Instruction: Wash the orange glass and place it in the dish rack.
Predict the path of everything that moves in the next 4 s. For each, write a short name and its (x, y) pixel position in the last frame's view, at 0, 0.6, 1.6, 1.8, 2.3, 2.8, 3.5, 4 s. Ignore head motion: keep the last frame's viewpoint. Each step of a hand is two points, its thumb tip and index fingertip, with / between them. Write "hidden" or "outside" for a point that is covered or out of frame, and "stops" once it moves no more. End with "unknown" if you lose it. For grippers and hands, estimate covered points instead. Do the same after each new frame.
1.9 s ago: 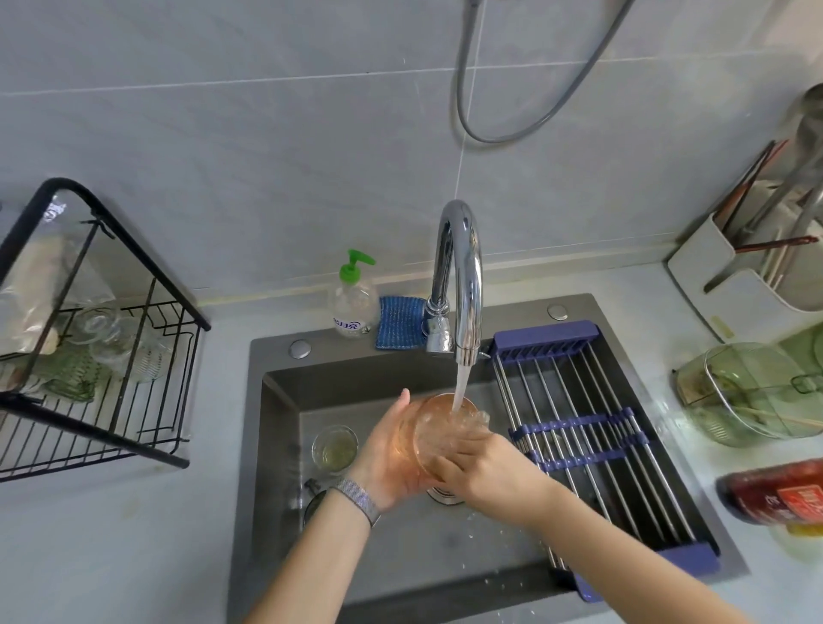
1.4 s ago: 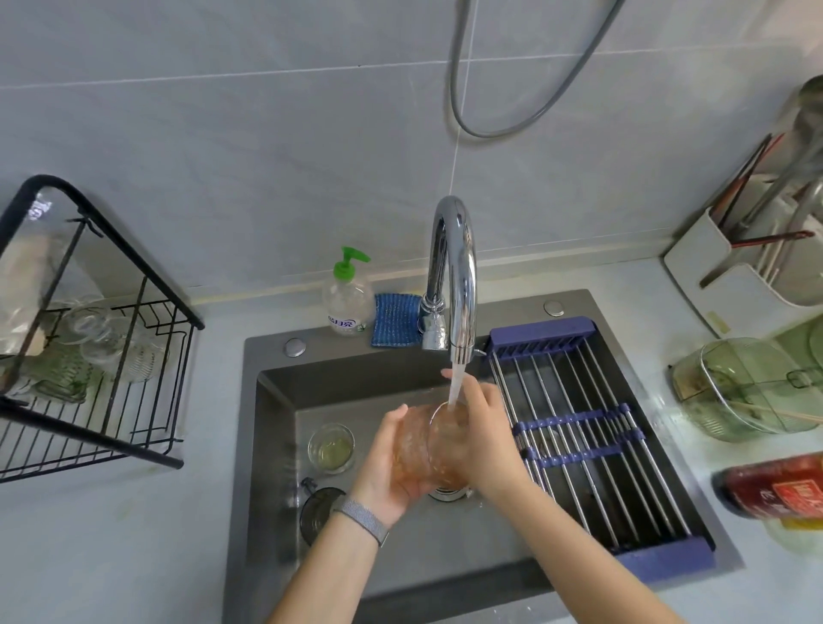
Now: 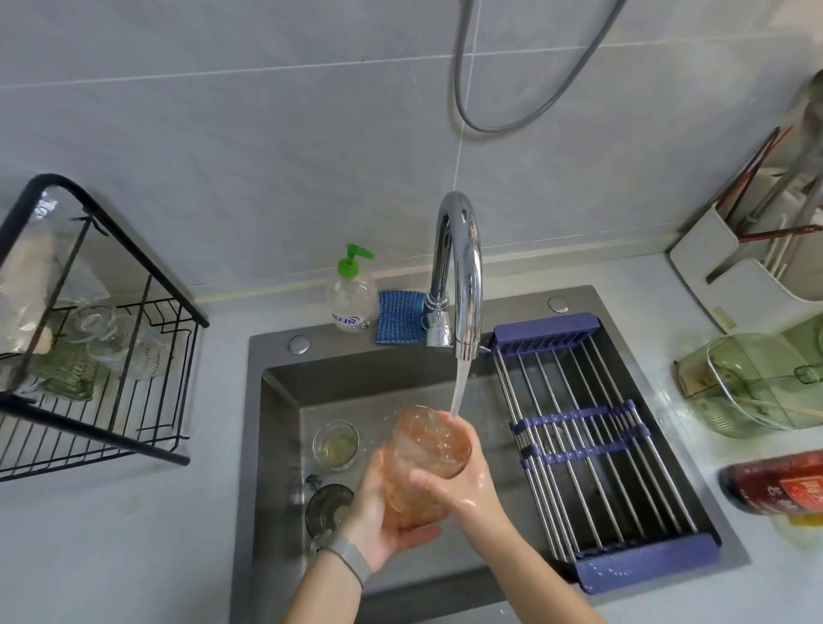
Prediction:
orange textured glass: (423, 463) hidden (446, 409) (442, 413) (432, 421) (442, 429) (435, 413) (458, 440)
left hand: (392, 440)/(433, 468) (454, 386)/(457, 400) (441, 370)/(447, 381) (452, 369)/(443, 379) (434, 383)/(448, 403) (443, 380)/(464, 406) (455, 377)/(429, 374) (448, 371)/(471, 396)
right hand: (401, 484)/(430, 421) (475, 388)/(449, 407) (448, 367)/(433, 392) (470, 364)/(444, 386) (462, 373)/(440, 386) (457, 362)/(450, 400) (442, 366)/(440, 385) (471, 382)/(461, 400)

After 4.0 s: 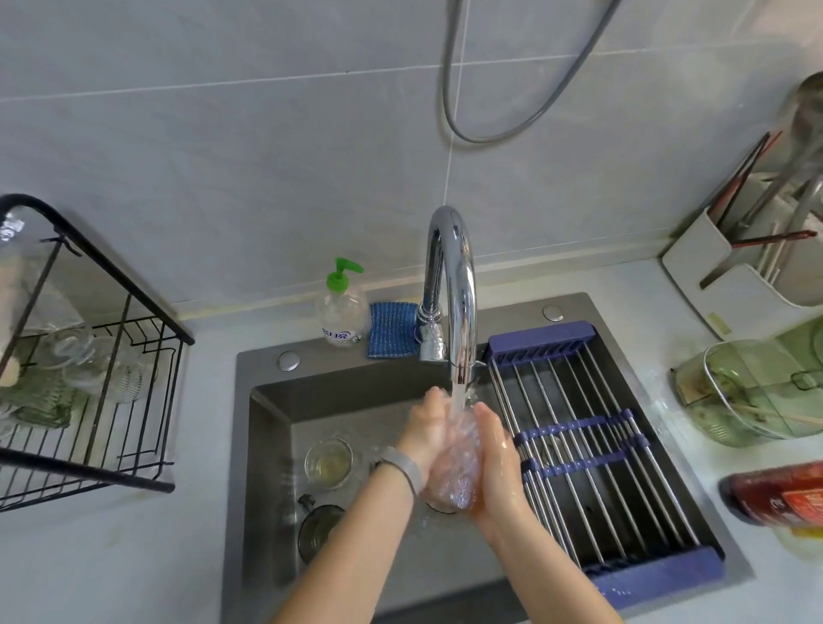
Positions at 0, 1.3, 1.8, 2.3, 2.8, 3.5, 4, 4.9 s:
orange textured glass: (454, 461) (470, 449) (458, 462) (458, 466) (448, 449) (474, 468) (472, 461) (478, 472)
left hand: (442, 388)/(466, 414) (466, 401)/(444, 394) (421, 383)/(434, 402) (425, 390)/(451, 417) (418, 383)/(470, 413) (454, 399)/(473, 424) (448, 399)/(468, 420) (439, 413)/(468, 446)
right hand: (467, 401)/(457, 417) (479, 390)/(455, 408) (443, 387)/(457, 429) (468, 411)/(470, 425) (469, 375)/(472, 412) (482, 413)/(494, 429) (482, 410)/(487, 429) (493, 422)/(490, 440)

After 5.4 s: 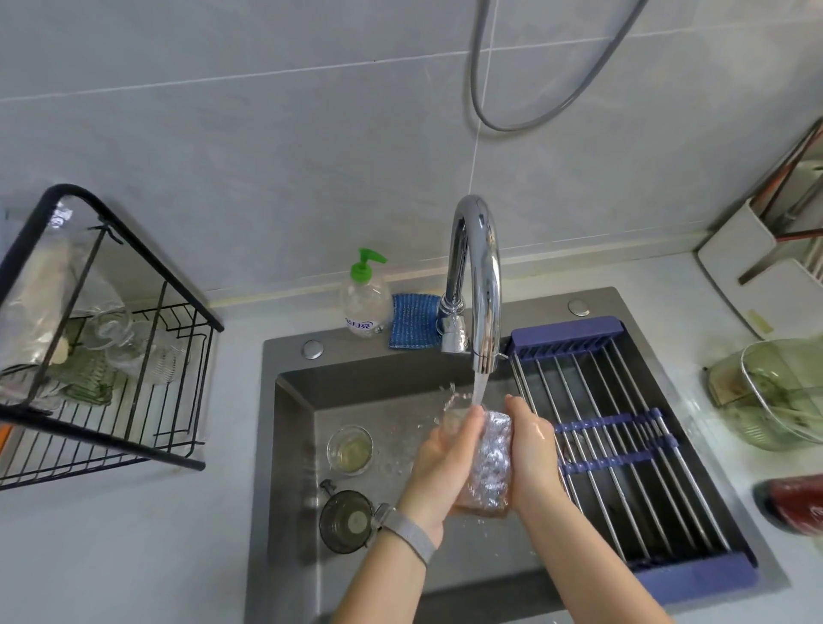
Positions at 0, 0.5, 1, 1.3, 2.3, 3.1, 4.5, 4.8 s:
orange textured glass: (485, 461) (458, 436) (485, 419) (482, 442) (487, 458) (487, 448) (464, 435) (479, 436)
left hand: (486, 401)/(496, 422) (472, 392)/(466, 408) (526, 421)/(474, 384) (516, 454)/(498, 409) (449, 397)/(473, 428) (470, 411)/(471, 401) (453, 426)/(442, 413) (466, 399)/(468, 399)
right hand: (502, 401)/(496, 425) (491, 391)/(452, 406) (517, 375)/(471, 386) (469, 408)/(463, 399) (497, 432)/(463, 441) (498, 416)/(468, 433) (474, 397)/(488, 393) (490, 386)/(487, 378)

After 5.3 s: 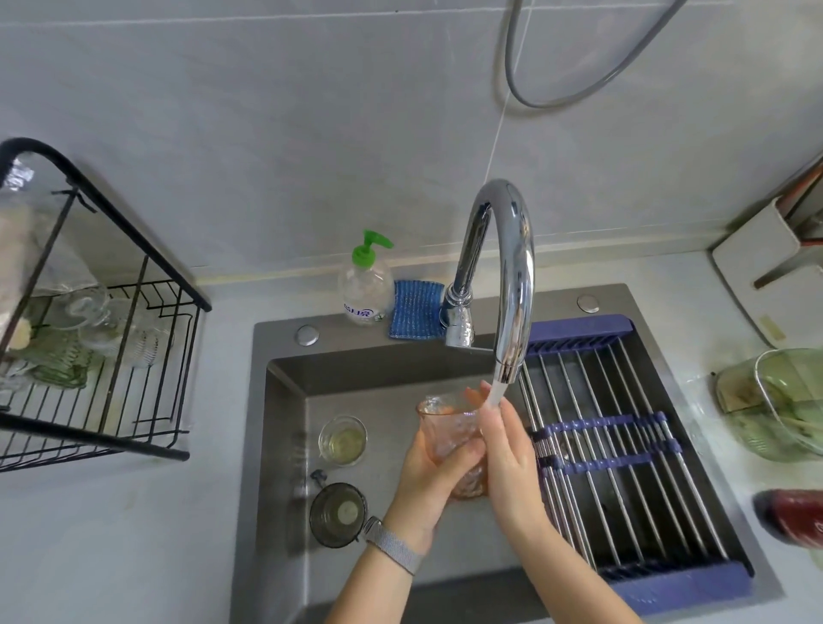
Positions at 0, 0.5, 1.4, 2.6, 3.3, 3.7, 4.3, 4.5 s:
orange textured glass: (453, 436) (444, 437) (451, 452) (497, 502) (547, 499) (528, 540) (532, 580) (530, 587)
left hand: (496, 445)/(476, 421) (475, 445)/(455, 418) (489, 486)/(445, 423) (459, 578)/(439, 501) (365, 575)/(374, 573) (392, 594)/(401, 593) (490, 609)/(513, 621) (472, 612)/(494, 622)
right hand: (485, 400)/(463, 391) (468, 410)/(444, 414) (511, 349)/(499, 336) (516, 475)/(480, 475) (520, 489)/(587, 472) (491, 536)/(553, 507) (554, 611)/(588, 488) outside/(509, 498)

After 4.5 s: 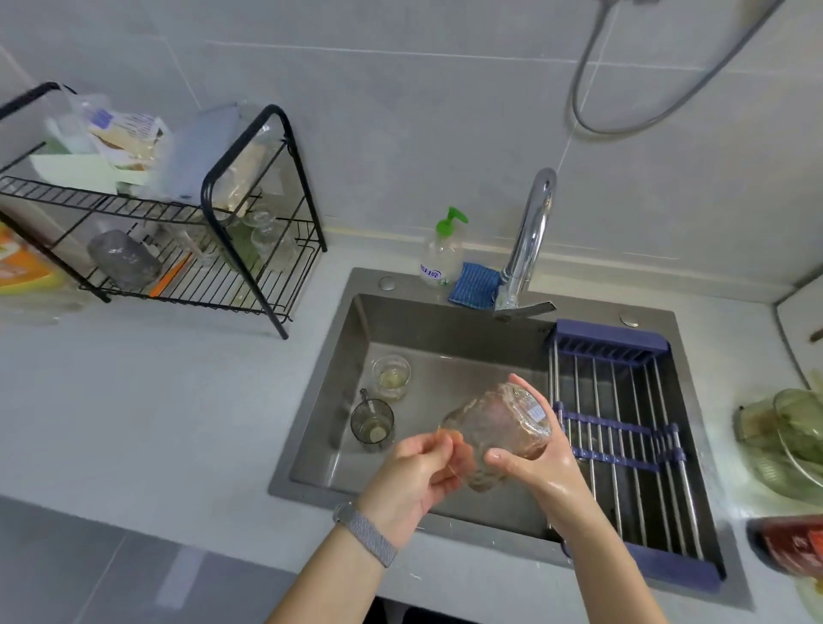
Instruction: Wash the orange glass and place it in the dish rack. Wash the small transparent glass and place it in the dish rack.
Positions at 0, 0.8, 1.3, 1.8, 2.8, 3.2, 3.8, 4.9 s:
orange textured glass: (496, 432) (253, 398) (176, 329) (165, 257) (176, 276) stops
small transparent glass: (391, 376) (391, 376) (391, 376) (391, 376) (391, 376) (391, 376) (391, 376) (420, 357)
left hand: (453, 438)/(465, 445) (129, 429)/(141, 426) (18, 388)/(24, 385) (17, 326)/(19, 330) (86, 330)/(95, 332) (195, 364)/(203, 366) (313, 424)/(320, 423) (353, 378)/(358, 367)
right hand: (481, 465)/(500, 380) (170, 410)/(242, 368) (99, 340)/(157, 301) (99, 252)/(147, 240) (151, 282)/(175, 268) (297, 381)/(290, 372) (388, 437)/(390, 423) (414, 352)/(445, 348)

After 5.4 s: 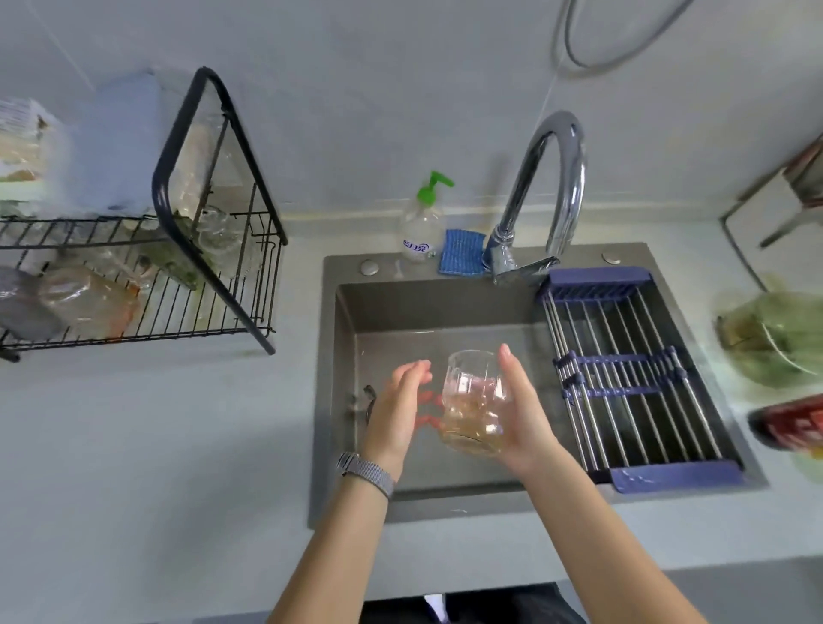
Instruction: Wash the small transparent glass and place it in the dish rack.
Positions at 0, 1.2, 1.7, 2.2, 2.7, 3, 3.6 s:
small transparent glass: (472, 401) (504, 324) (495, 332) (511, 348) (512, 341) (519, 328) (518, 329)
chrome faucet lever: (527, 268) (552, 258) (555, 270) stops
left hand: (422, 361)/(435, 360) (526, 332)/(500, 316) (501, 326)/(497, 319) (507, 331)/(508, 325) (496, 318)/(502, 316) (510, 314)/(495, 309) (483, 297)/(506, 310)
right hand: (495, 350)/(453, 382) (536, 265)/(539, 252) (526, 296)/(529, 291) (549, 325)/(510, 322) (532, 308)/(498, 326) (512, 306)/(495, 319) (499, 315)/(504, 312)

